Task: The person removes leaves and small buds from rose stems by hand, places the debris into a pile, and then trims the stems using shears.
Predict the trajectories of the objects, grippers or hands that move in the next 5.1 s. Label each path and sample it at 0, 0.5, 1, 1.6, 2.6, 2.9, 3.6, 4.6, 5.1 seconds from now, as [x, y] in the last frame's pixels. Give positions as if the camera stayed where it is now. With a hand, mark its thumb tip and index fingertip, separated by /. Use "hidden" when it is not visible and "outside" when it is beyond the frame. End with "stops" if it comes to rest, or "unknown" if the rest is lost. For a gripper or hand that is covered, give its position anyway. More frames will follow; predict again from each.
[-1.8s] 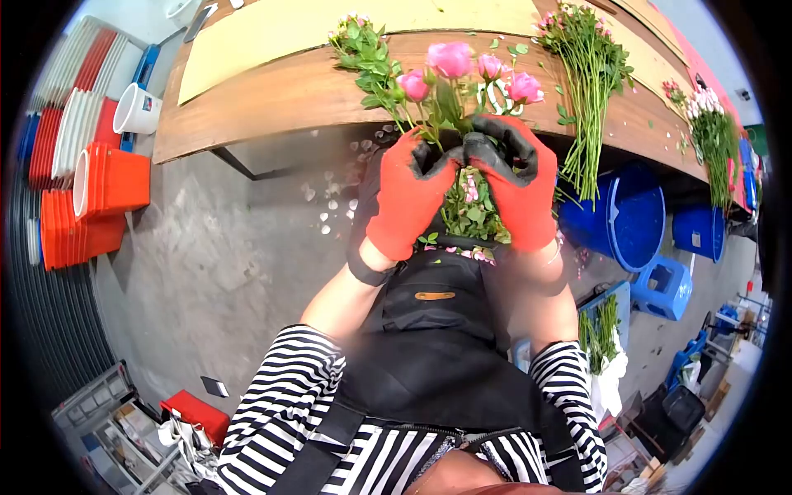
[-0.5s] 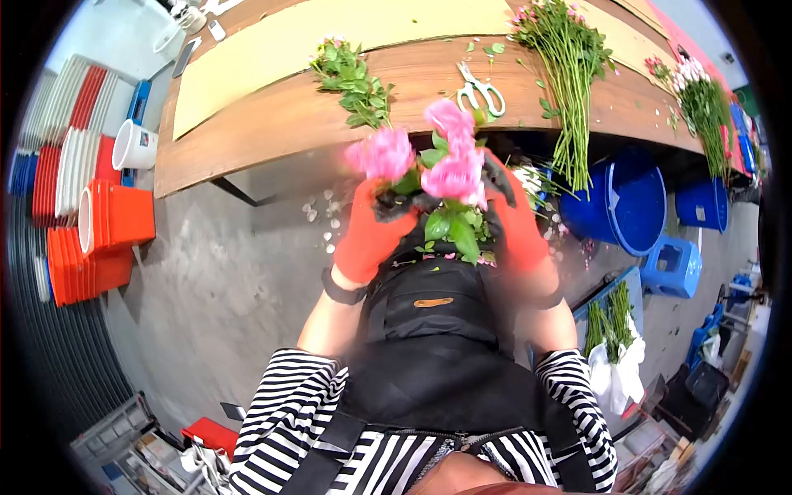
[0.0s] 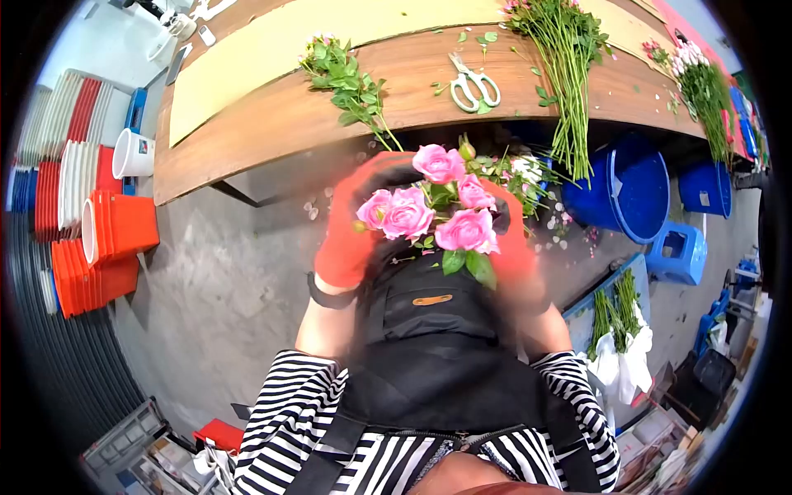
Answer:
rose stem with open pink blooms: [436, 208] [439, 244] [397, 223] [435, 256] [438, 253] [442, 286] [434, 250] [449, 231] [455, 245]
left hand: [422, 205]/[424, 168] [430, 215]/[443, 178] [373, 178]/[384, 159] [430, 214]/[446, 193] [429, 217]/[435, 189] [440, 242]/[455, 218] [421, 205]/[430, 184] [448, 211]/[453, 177] [453, 220]/[441, 184]
right hand: [460, 221]/[463, 185] [469, 225]/[498, 149] [494, 199]/[502, 176] [467, 222]/[468, 177] [480, 202]/[486, 150] [485, 233]/[473, 182] [451, 199]/[452, 161] [460, 203]/[452, 156] [462, 203]/[481, 174]

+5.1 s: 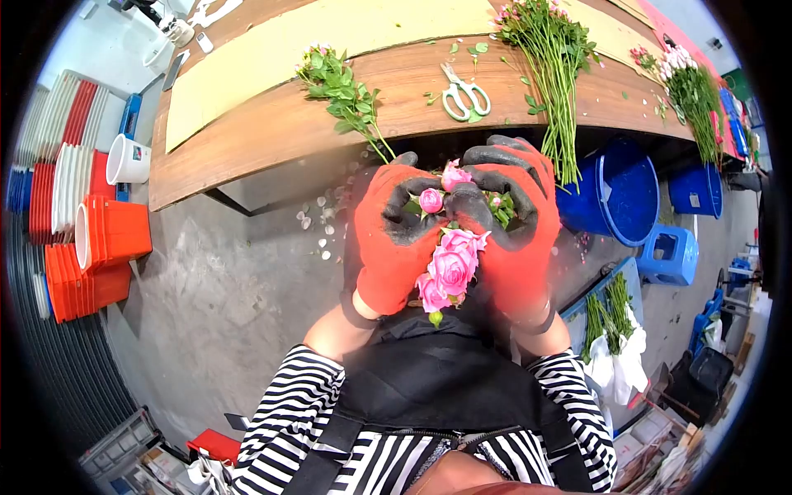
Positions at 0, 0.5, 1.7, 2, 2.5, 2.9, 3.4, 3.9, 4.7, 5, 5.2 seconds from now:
rose stem with open pink blooms: [450, 241] [448, 236] [440, 257] [436, 244] [424, 218] [448, 219] [449, 227] [445, 234] [433, 238] [432, 232] [428, 230]
left hand: [448, 219]/[436, 185] [441, 209]/[445, 186] [437, 238]/[449, 209] [432, 224]/[437, 191] [426, 184]/[426, 165] [445, 216]/[451, 178] [450, 215]/[444, 184] [452, 224]/[452, 191] [442, 213]/[444, 178] [446, 214]/[453, 179] [443, 207]/[446, 179]
right hand: [456, 202]/[473, 175] [462, 205]/[464, 162] [486, 182]/[470, 160] [462, 217]/[464, 176] [456, 232]/[471, 168] [461, 216]/[469, 159] [462, 211]/[480, 172] [472, 217]/[483, 150] [474, 213]/[472, 161] [467, 206]/[467, 176] [485, 167]/[488, 146]

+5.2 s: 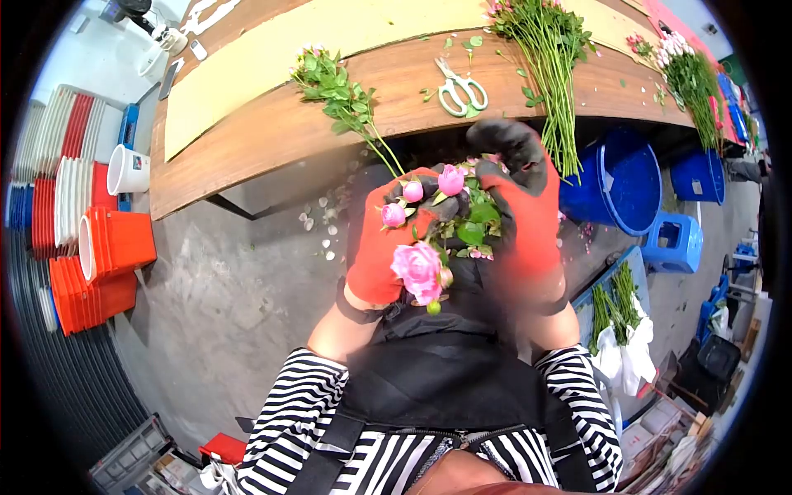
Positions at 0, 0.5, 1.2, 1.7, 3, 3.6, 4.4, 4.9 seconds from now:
rose stem with open pink blooms: [427, 230] [432, 229] [437, 189] [457, 201] [473, 259] [451, 209] [454, 217] [465, 240]
left hand: [441, 206]/[443, 177] [439, 202]/[440, 179] [434, 193]/[429, 153] [447, 204]/[443, 169] [471, 251]/[478, 219] [438, 217]/[442, 184] [440, 214]/[448, 184] [456, 230]/[460, 202]
right hand: [482, 164]/[484, 141] [467, 203]/[471, 166] [475, 209]/[495, 157] [518, 170]/[494, 143] [513, 225]/[497, 172] [482, 204]/[476, 161] [489, 169]/[479, 140] [500, 222]/[499, 167]

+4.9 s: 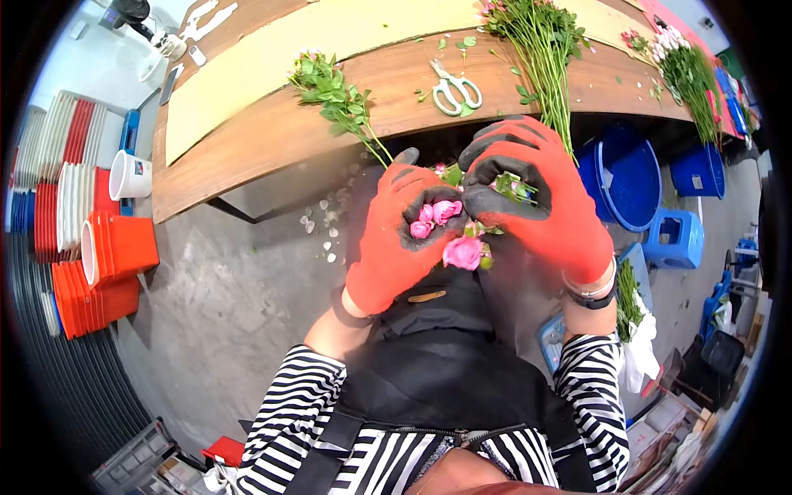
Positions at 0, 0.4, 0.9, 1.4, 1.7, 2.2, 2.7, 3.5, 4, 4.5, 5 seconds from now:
rose stem with open pink blooms: [453, 231] [431, 191] [431, 179] [414, 175] [403, 173] [438, 217] [420, 189] [418, 196] [426, 199] [427, 203] [458, 243]
left hand: [445, 223]/[448, 196] [425, 186]/[418, 170] [438, 196]/[427, 148] [414, 184]/[408, 154] [412, 184]/[402, 153] [442, 224]/[454, 173] [430, 199]/[414, 166] [426, 217]/[424, 169] [428, 216]/[425, 179] [426, 221]/[433, 185] [460, 251]/[470, 216]
right hand: [486, 213]/[482, 159] [499, 141]/[482, 112] [473, 179]/[472, 141] [470, 164]/[463, 150] [483, 181]/[494, 138] [463, 211]/[445, 185] [481, 146]/[472, 139] [432, 204]/[432, 151] [448, 206]/[463, 156] [478, 164]/[477, 137] [493, 223]/[486, 174]

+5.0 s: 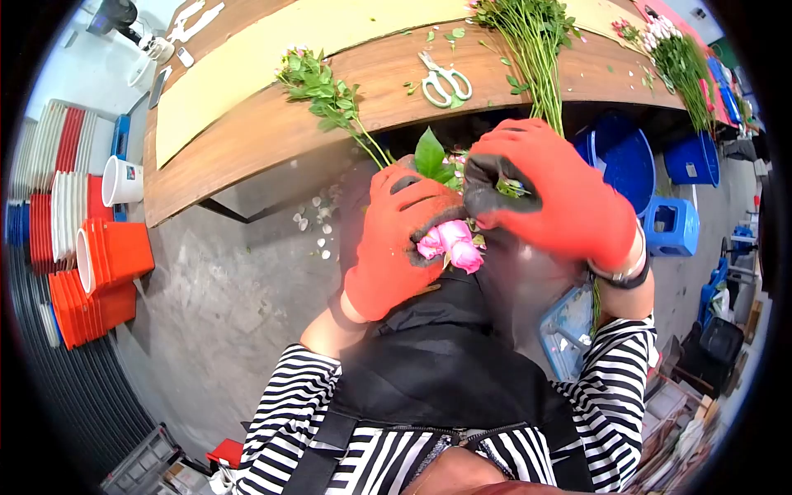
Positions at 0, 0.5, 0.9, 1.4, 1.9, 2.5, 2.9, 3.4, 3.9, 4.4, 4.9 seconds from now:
rose stem with open pink blooms: [450, 235] [402, 196] [403, 189] [345, 151] [509, 23] hidden hidden hidden hidden hidden hidden
leafy rose stem with pink flowers: [329, 99] [329, 99] [329, 99] [329, 99] [329, 99] [337, 104] [385, 103] [444, 79] [494, 54] [371, 108] [376, 117]
leafy rose stem with small buds: [322, 104] [322, 104] [322, 104] [322, 104] [322, 104] [329, 98] [376, 106] [382, 90] [328, 88] [311, 80] [311, 80]
left hand: [453, 243]/[462, 207] [401, 213]/[418, 176] [406, 198]/[414, 168] [284, 124]/[291, 103] [406, 139]/[417, 126] [376, 163]/[381, 162] [430, 183]/[436, 181] [386, 175]/[392, 169] [339, 167]/[346, 160] [374, 129]/[358, 110] [386, 145]/[369, 126]
right hand: [486, 214]/[477, 163] [444, 213]/[442, 159] [438, 179]/[443, 145] [455, 225]/[450, 180] [545, 162]/[548, 147] [473, 134]/[488, 110] [412, 150]/[410, 139] [464, 128]/[466, 120] [508, 121]/[508, 112] [479, 195]/[480, 172] [409, 188]/[415, 140]

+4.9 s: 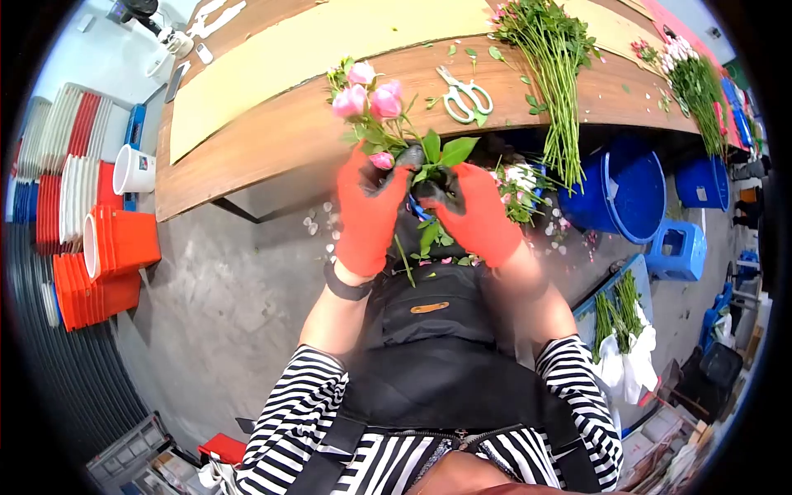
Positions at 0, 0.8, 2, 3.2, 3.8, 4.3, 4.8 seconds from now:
leafy rose stem with pink flowers: [396, 136] [348, 143] [363, 161] hidden [452, 248] [454, 256] [459, 274]
left hand: [405, 166]/[388, 145] [357, 172]/[348, 149] [362, 179]/[346, 162] [408, 228]/[412, 195] [426, 225]/[431, 203] [438, 224]/[443, 204] [443, 247]/[456, 224]
right hand: [425, 209]/[433, 161] [446, 200]/[433, 166] [426, 220]/[417, 189] [446, 242]/[450, 201] [462, 218]/[470, 182] [460, 223]/[463, 187] [482, 244]/[473, 195]

